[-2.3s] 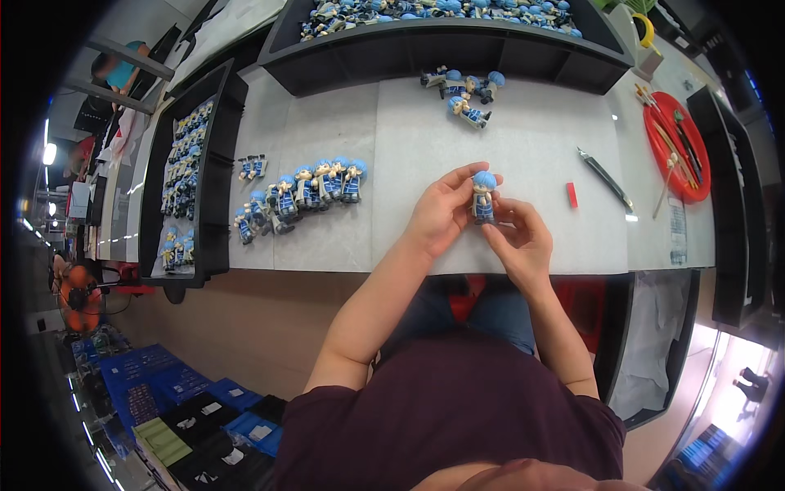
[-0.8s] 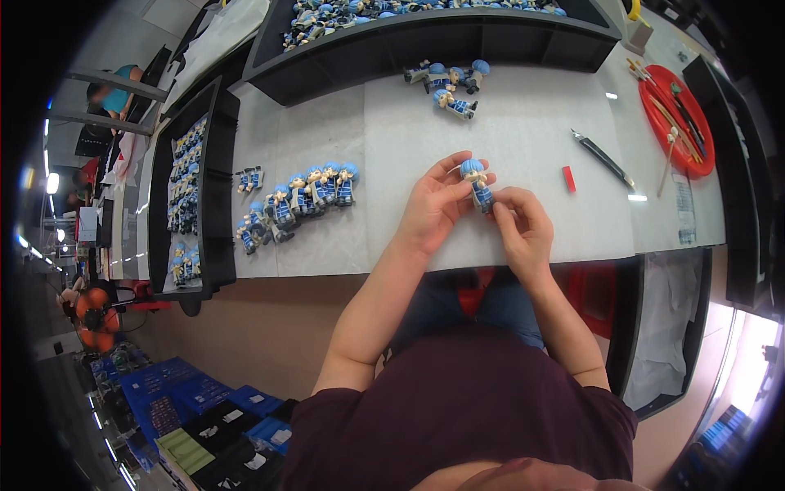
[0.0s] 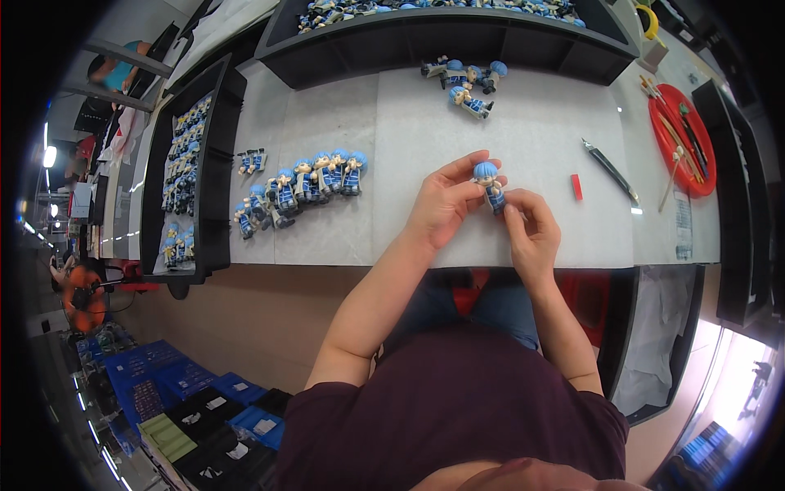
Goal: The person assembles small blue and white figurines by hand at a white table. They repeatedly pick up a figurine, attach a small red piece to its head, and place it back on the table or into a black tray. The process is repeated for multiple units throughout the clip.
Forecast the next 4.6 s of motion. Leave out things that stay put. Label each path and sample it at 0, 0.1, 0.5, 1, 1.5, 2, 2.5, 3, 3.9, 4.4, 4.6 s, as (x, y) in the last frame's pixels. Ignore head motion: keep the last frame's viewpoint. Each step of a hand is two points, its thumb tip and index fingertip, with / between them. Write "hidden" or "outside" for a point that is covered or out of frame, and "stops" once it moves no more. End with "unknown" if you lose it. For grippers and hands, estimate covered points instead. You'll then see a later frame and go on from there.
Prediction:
left hand: (481, 188)/(486, 153) (481, 189)/(486, 154) (483, 191)/(489, 157) (484, 186)/(488, 155) (478, 187)/(487, 155) (480, 187)/(486, 150) (481, 186)/(487, 152) (484, 191)/(490, 158) (490, 199)/(502, 172) (484, 196)/(494, 164) (486, 197)/(496, 164)

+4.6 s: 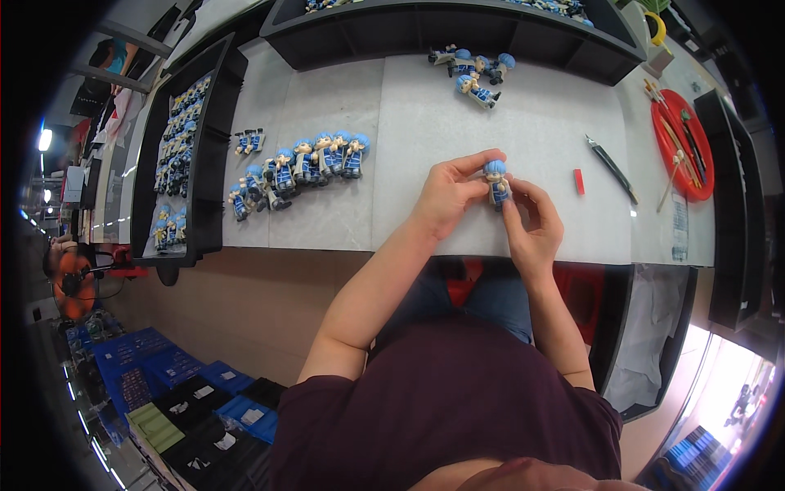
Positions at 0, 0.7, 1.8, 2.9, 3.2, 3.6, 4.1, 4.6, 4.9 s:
left hand: (489, 186)/(500, 154) (492, 185)/(502, 156) (485, 161)/(492, 151) (477, 158)/(488, 142) (479, 156)/(490, 144) (483, 158)/(493, 150) (480, 157)/(492, 155) (485, 162)/(493, 146) (486, 167)/(491, 145)
right hand: (508, 202)/(515, 181) (506, 201)/(515, 180) (495, 203)/(514, 182) (507, 202)/(511, 181) (501, 204)/(511, 182) (499, 207)/(523, 179) (519, 198)/(516, 180) (500, 206)/(531, 177) (500, 205)/(530, 174)

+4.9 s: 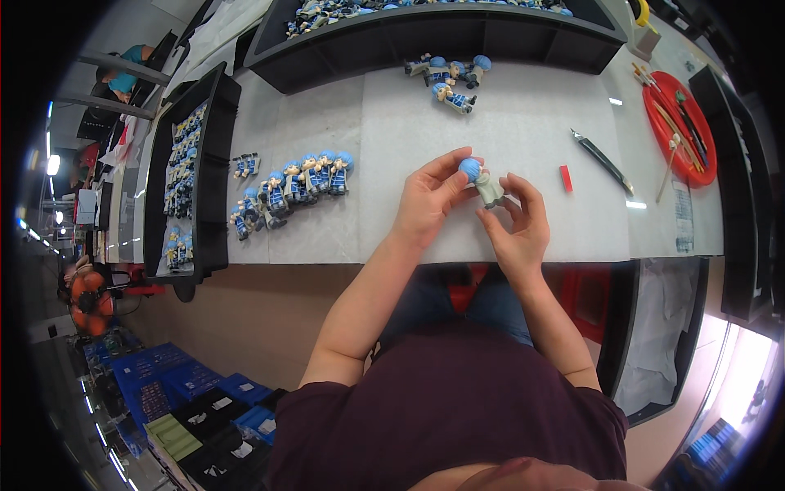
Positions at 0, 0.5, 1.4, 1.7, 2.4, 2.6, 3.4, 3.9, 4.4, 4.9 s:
blue-haired figurine: (482, 183) (481, 184) (496, 195) (500, 201) (495, 203) (495, 202) (497, 201) stops
small red block: (565, 178) (565, 178) (547, 176) (525, 184) hidden hidden hidden hidden hidden hidden
left hand: (465, 173)/(470, 151) (470, 182)/(471, 154) (493, 212)/(491, 183) (496, 217)/(499, 188) stops
right hand: (483, 210)/(510, 176) (491, 211)/(513, 180) (550, 183)/(545, 168) (529, 191)/(528, 172) (515, 193)/(519, 185) (517, 195)/(520, 189) (519, 197)/(517, 194) (541, 187)/(547, 186) (529, 196)/(530, 190) (531, 196)/(532, 190)

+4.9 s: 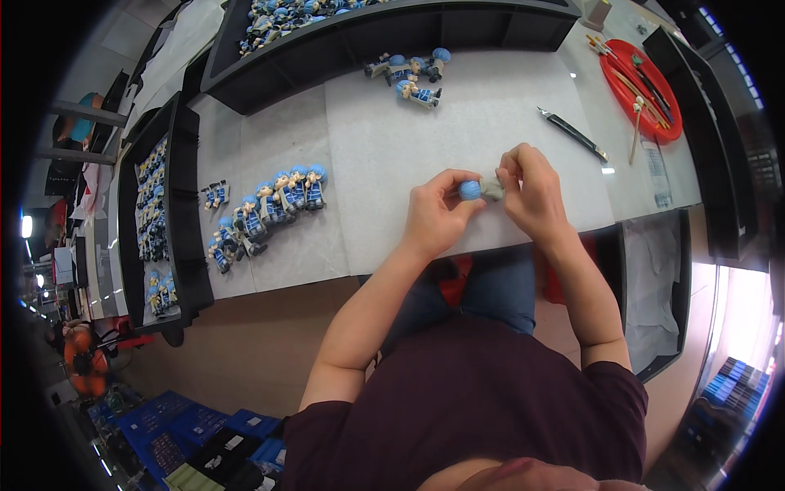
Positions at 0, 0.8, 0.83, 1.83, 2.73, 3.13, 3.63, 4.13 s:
left hand: (480, 206)/(479, 181) (476, 204)/(479, 176) (475, 203)/(478, 174) (465, 185)/(468, 158) (461, 190)/(472, 167) stops
right hand: (510, 179)/(511, 173) (526, 154)/(534, 151) (528, 153)/(536, 148) (524, 160)/(524, 148) (490, 181)/(498, 173) (487, 185)/(494, 179) (488, 193)/(497, 186) (517, 158)/(526, 155)

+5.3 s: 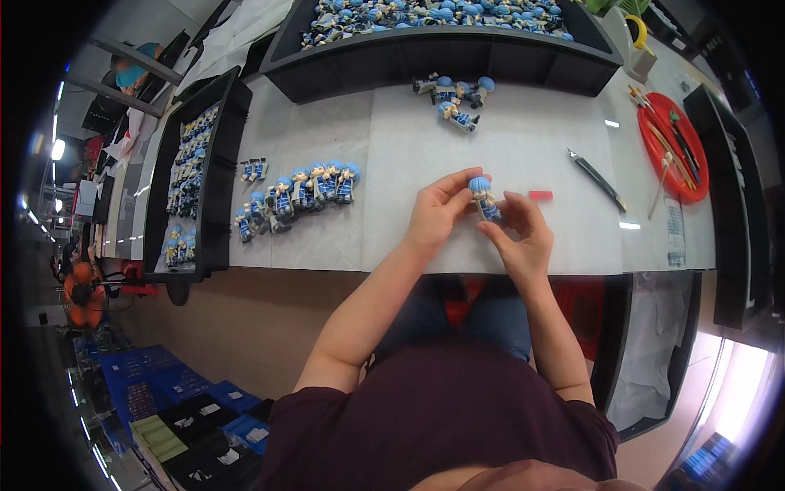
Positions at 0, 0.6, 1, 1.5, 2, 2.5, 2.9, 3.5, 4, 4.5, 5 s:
left hand: (473, 190)/(480, 171) (467, 187)/(480, 171) (468, 188)/(482, 175) (468, 186)/(476, 170) (468, 185)/(475, 169) (459, 181)/(475, 168) (464, 185)/(479, 168) (473, 189)/(480, 170) (475, 192)/(481, 174) (475, 197)/(479, 174) (478, 205)/(487, 176)
right hand: (482, 224)/(505, 194) (479, 231)/(502, 197) (477, 236)/(501, 201) (482, 228)/(501, 197) (482, 226)/(498, 197) (478, 228)/(496, 198) (478, 228)/(495, 196) (479, 228)/(494, 200) (480, 228)/(492, 203) (486, 226)/(495, 202) (478, 235)/(504, 198)

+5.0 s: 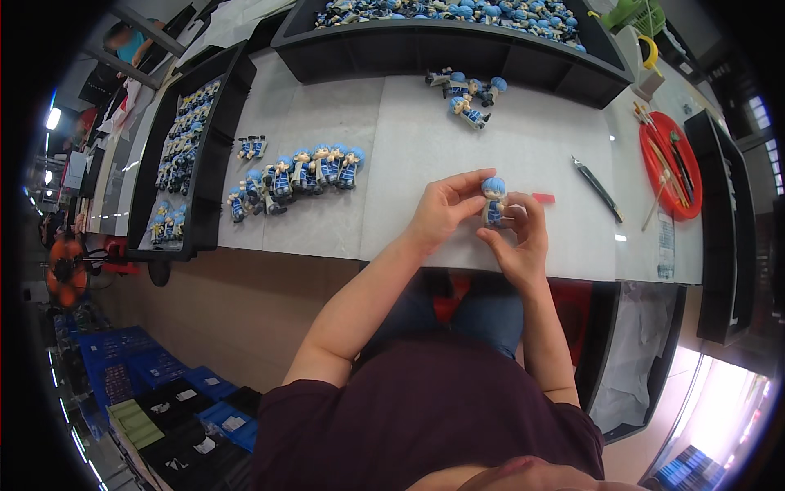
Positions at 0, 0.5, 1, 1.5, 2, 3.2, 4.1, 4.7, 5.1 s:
blue-haired figurine: (494, 203) (495, 211) (497, 212) (495, 202) (490, 200) hidden (367, 172) stops
blue-haired figurine: (470, 112) (470, 112) (470, 112) (470, 112) (470, 112) (469, 149) (474, 189) (389, 159) (395, 161)
blue-haired figurine: (493, 90) (493, 90) (493, 90) (493, 90) (493, 90) (493, 90) (493, 90) (493, 90) (508, 101)
left hand: (483, 201)/(494, 174) (486, 206)/(499, 182) (487, 207)/(500, 184) (484, 206)/(489, 175) (497, 217)/(496, 179) (417, 172)/(416, 139) (459, 180)/(466, 161) (414, 187)/(418, 165) (474, 171)/(479, 149)
right hand: (480, 232)/(509, 197) (473, 237)/(504, 206) (473, 236)/(506, 207) (482, 230)/(509, 206) (479, 232)/(504, 207) (476, 174)/(485, 157) (469, 215)/(484, 207) (431, 152)/(427, 144) (501, 115)/(505, 101)

